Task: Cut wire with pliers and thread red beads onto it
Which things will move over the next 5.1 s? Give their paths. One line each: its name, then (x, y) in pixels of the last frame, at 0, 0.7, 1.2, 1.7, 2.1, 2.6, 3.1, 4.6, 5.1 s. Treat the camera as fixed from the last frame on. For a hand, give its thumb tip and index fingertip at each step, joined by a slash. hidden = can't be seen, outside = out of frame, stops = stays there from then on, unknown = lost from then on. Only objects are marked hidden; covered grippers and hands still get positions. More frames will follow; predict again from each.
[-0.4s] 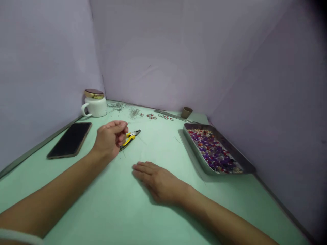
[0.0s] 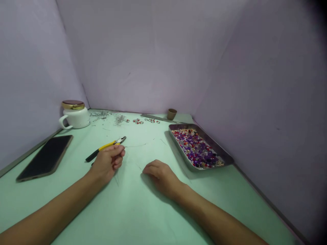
thin silver wire: (126, 148) (123, 148) (127, 148) (137, 138) (119, 124) (124, 125) (127, 129) (128, 130) (128, 131)
red bead: hidden hidden hidden hidden (141, 138) (140, 140) (139, 141) (139, 143) (139, 144)
left hand: (125, 148)/(123, 150) (122, 146)/(120, 150) (128, 145)/(125, 149) (139, 135)/(136, 138) (118, 121)/(118, 124) (123, 123)/(122, 126) (124, 126)/(124, 129) (125, 127)/(124, 131) (127, 129)/(126, 133)
right hand: (150, 174)/(142, 175) (134, 201)/(133, 200) unknown

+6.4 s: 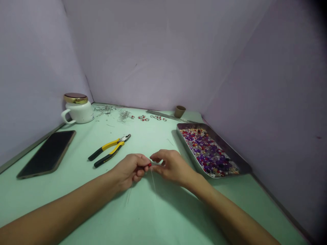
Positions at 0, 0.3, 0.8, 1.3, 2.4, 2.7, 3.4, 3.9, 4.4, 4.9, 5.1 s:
thin silver wire: (151, 165) (151, 164) (150, 159) (147, 155) (136, 139) (135, 139) (142, 143) (144, 146) (145, 147) stops
red bead: (150, 165) (150, 164) (150, 161) (160, 191) hidden hidden (162, 168) stops
left hand: (150, 163)/(147, 164) (151, 160)/(148, 162) (150, 157)/(151, 162) (147, 155)/(145, 156) (135, 142)/(134, 141) (134, 143)/(132, 141) (140, 144)/(140, 145) (141, 147)/(142, 147) (143, 147)/(143, 147) (144, 146)/(144, 146) (144, 148)/(145, 149)
right hand: (151, 169)/(147, 160) (155, 165)/(148, 161) (154, 161)/(150, 160) (157, 156)/(155, 156) (152, 182)/(139, 170) (160, 168)/(151, 161) (161, 161)/(149, 161) (163, 159)/(149, 162) stops

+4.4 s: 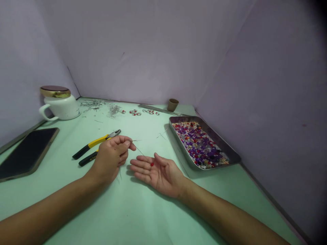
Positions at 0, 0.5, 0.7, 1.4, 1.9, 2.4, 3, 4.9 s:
thin silver wire: (133, 142) (132, 141) (134, 143) (134, 142) (133, 143) (133, 142) (133, 143) (135, 151)
left hand: (131, 142)/(131, 143) (130, 141)/(131, 142) (131, 143)/(132, 145) (132, 143)/(132, 144) (132, 143)/(132, 144) (132, 142)/(132, 144) (133, 143)/(132, 145) (134, 152)/(133, 154)
right hand: (154, 153)/(138, 158) (154, 152)/(138, 157) (155, 152)/(138, 157) (155, 152)/(138, 157) (155, 152)/(139, 157) (155, 152)/(138, 157) (155, 152)/(139, 157) (160, 148)/(139, 145)

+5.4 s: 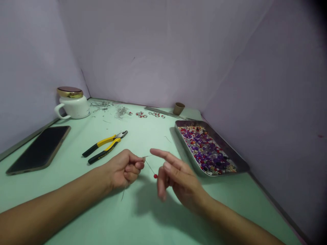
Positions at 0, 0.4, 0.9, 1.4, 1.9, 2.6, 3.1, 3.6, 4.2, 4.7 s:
thin silver wire: (145, 159) (148, 166) (152, 174) (154, 171) (155, 170) (156, 173) (158, 168) (154, 164) (153, 166) (149, 178)
red bead: (155, 176) (148, 167) (152, 175) (154, 172) (155, 170) hidden hidden hidden hidden hidden
left hand: (144, 163)/(139, 160) (146, 168)/(142, 169) (152, 173)/(147, 176) (153, 169)/(153, 173) (155, 169)/(155, 174) (159, 169)/(154, 175) (159, 168)/(158, 170) (156, 164)/(154, 165) (154, 162)/(154, 163) (156, 169)/(157, 173)
right hand: (165, 162)/(150, 152) (165, 188)/(150, 166) (157, 179)/(150, 170) (159, 176)/(151, 169) (160, 173)/(154, 172) (161, 176)/(161, 180) (161, 171)/(160, 173) (160, 172)/(159, 179) (158, 181)/(155, 187) (161, 165)/(158, 168)

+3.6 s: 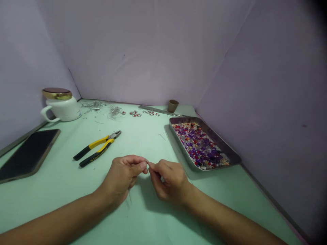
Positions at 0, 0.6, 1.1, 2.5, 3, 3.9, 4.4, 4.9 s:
thin silver wire: (148, 163) (147, 165) (142, 177) (148, 168) (148, 168) (154, 171) (149, 171) (150, 172)
left hand: (149, 162)/(148, 164) (147, 161)/(148, 162) (149, 167)/(150, 172) (148, 164)/(154, 166) (148, 162)/(150, 166) (152, 178)/(158, 179) (142, 167)/(145, 175) (149, 170)/(150, 169)
right hand: (154, 170)/(153, 177) (152, 179)/(150, 186) (153, 163)/(151, 166) (150, 161)/(154, 157) (151, 159)/(154, 159) (153, 156)/(157, 156) (150, 167)/(153, 166) (150, 169)/(153, 160)

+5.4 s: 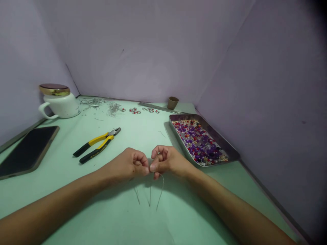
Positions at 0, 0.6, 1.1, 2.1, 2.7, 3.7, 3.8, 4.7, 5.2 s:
thin silver wire: (150, 171) (147, 170) (147, 168) (147, 171) (148, 170) (149, 170) (149, 170) (145, 173) (143, 165)
red bead: hidden (149, 163) (148, 160) (148, 166) (149, 163) (151, 162) (151, 162) (147, 165) (146, 155)
left hand: (150, 172)/(147, 173) (146, 167)/(146, 170) (147, 164)/(146, 165) (148, 168)/(143, 169) (149, 167)/(146, 167) (151, 166)/(149, 169) (150, 166)/(148, 169) (147, 170)/(145, 171) (147, 159)/(144, 159)
right hand: (149, 169)/(153, 158) (149, 168)/(153, 154) (148, 165)/(153, 154) (149, 170)/(150, 168) (157, 165)/(150, 165) (161, 167)/(156, 170) (161, 166)/(156, 169) (151, 166)/(149, 168) (155, 154)/(152, 155)

